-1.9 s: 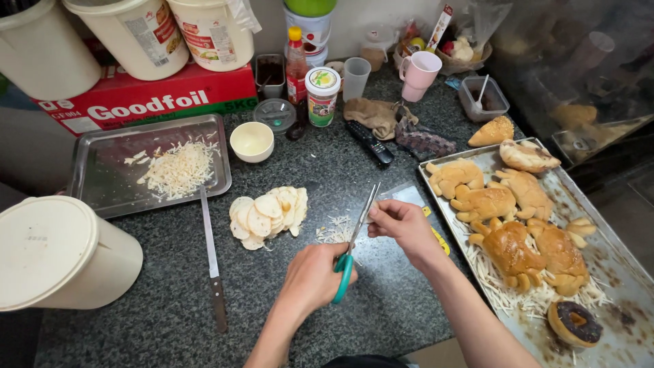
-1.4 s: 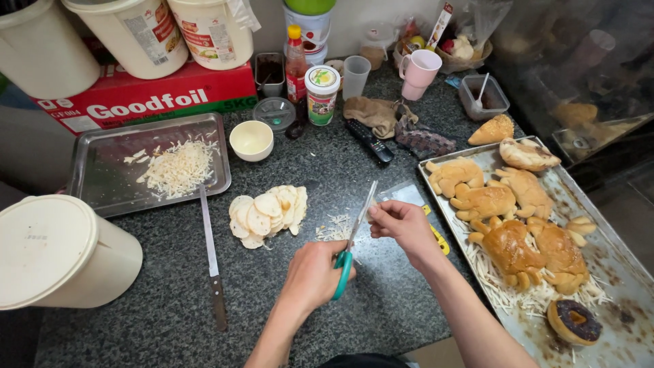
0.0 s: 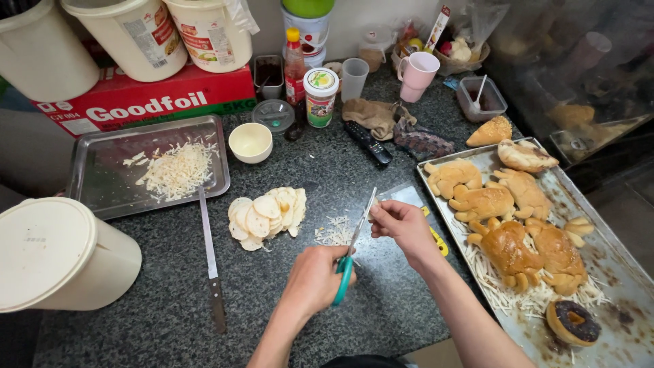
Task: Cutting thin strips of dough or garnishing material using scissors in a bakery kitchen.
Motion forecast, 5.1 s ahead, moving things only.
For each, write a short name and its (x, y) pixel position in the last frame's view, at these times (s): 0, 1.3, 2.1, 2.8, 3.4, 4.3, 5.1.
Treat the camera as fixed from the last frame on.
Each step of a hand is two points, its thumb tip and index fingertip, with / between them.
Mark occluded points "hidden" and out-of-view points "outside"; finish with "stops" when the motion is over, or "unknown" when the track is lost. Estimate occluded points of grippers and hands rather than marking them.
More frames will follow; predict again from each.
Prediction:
left hand: (347, 278)/(352, 270) (347, 279)/(351, 271) (346, 276)/(345, 273) (347, 279)/(349, 274) (346, 270)/(347, 257) (349, 276)/(354, 257) (350, 276)/(349, 273)

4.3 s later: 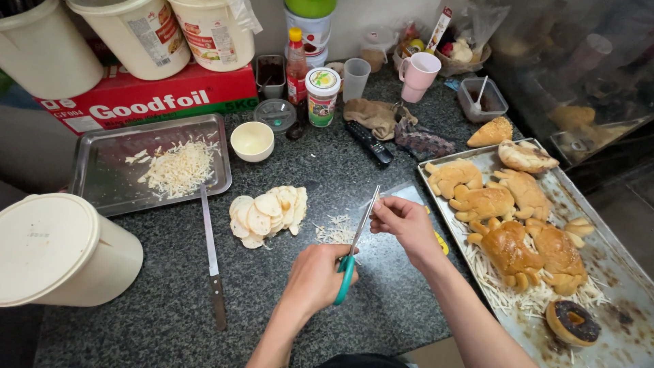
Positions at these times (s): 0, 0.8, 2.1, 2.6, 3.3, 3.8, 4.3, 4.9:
left hand: (350, 276)/(355, 257) (351, 276)/(350, 273) (350, 274)/(348, 264) (351, 278)/(355, 267) (350, 275)/(348, 267) (352, 279)/(353, 277) (350, 274)/(354, 260) (352, 275)/(351, 273)

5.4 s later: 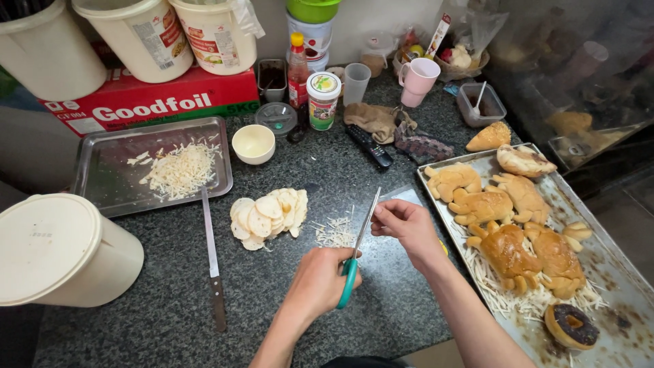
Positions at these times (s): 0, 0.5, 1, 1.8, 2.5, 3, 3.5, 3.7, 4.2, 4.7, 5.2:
teal-handled scissors: (357, 247) (356, 246) (358, 249) (326, 251) (308, 263) (291, 269) (296, 262) (295, 265) (296, 267) (322, 259) (342, 245)
round pale dough slice: hidden hidden hidden hidden hidden hidden (332, 212) (325, 219) (347, 204) (384, 220) (383, 217)
left hand: (353, 279)/(356, 260) (356, 277)/(354, 269) (355, 282)/(357, 278) (309, 268)/(307, 266) (298, 281)/(302, 255) (303, 290)/(298, 268) (309, 281)/(305, 261) (308, 286)/(304, 267) (308, 289)/(303, 272) (325, 283)/(319, 266) (340, 270)/(334, 248)
right hand: (378, 210)/(373, 214) (382, 208)/(377, 210) (379, 211)/(378, 216) (376, 215)/(371, 227) (373, 230)/(380, 209) (326, 236)/(324, 203) (342, 219)/(338, 212) (323, 243)/(323, 208) (360, 204)/(355, 201) (386, 217)/(384, 215) (376, 214)/(374, 208)

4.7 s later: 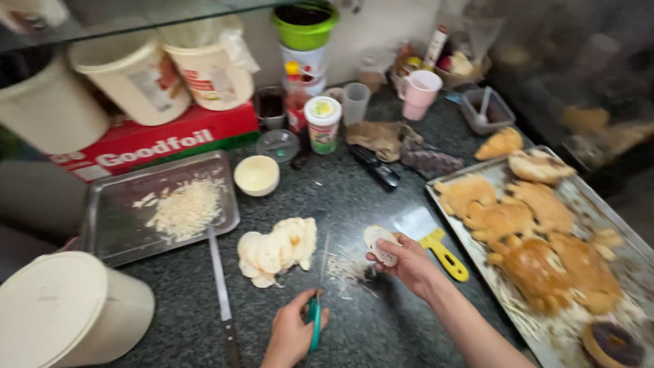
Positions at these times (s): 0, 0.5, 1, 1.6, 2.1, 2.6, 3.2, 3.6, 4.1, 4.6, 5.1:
teal-handled scissors: (320, 289) (338, 276) (347, 267) stops
left hand: (325, 316)/(318, 297) (338, 304)/(331, 280) (346, 293)/(345, 272) (343, 298)/(345, 277) (341, 299)/(333, 276) (342, 297)/(341, 276) (341, 298)/(342, 283) (342, 299)/(338, 276) (341, 302)/(346, 284) (339, 300)/(333, 277) (341, 300)/(344, 287)
right hand: (382, 242)/(380, 239) (371, 241)/(369, 234) (367, 237)/(364, 237) (363, 239)/(360, 240) stops

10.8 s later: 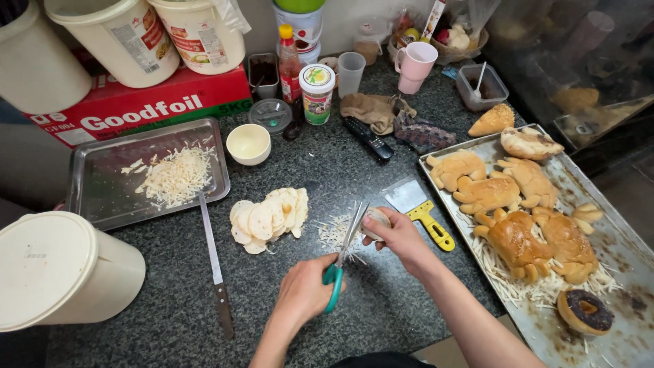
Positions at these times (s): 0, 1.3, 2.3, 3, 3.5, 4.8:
left hand: (339, 282)/(337, 262) (339, 282)/(337, 264) (338, 286)/(342, 269) (338, 282)/(336, 260) (336, 287)/(340, 282) (337, 286)/(342, 275)

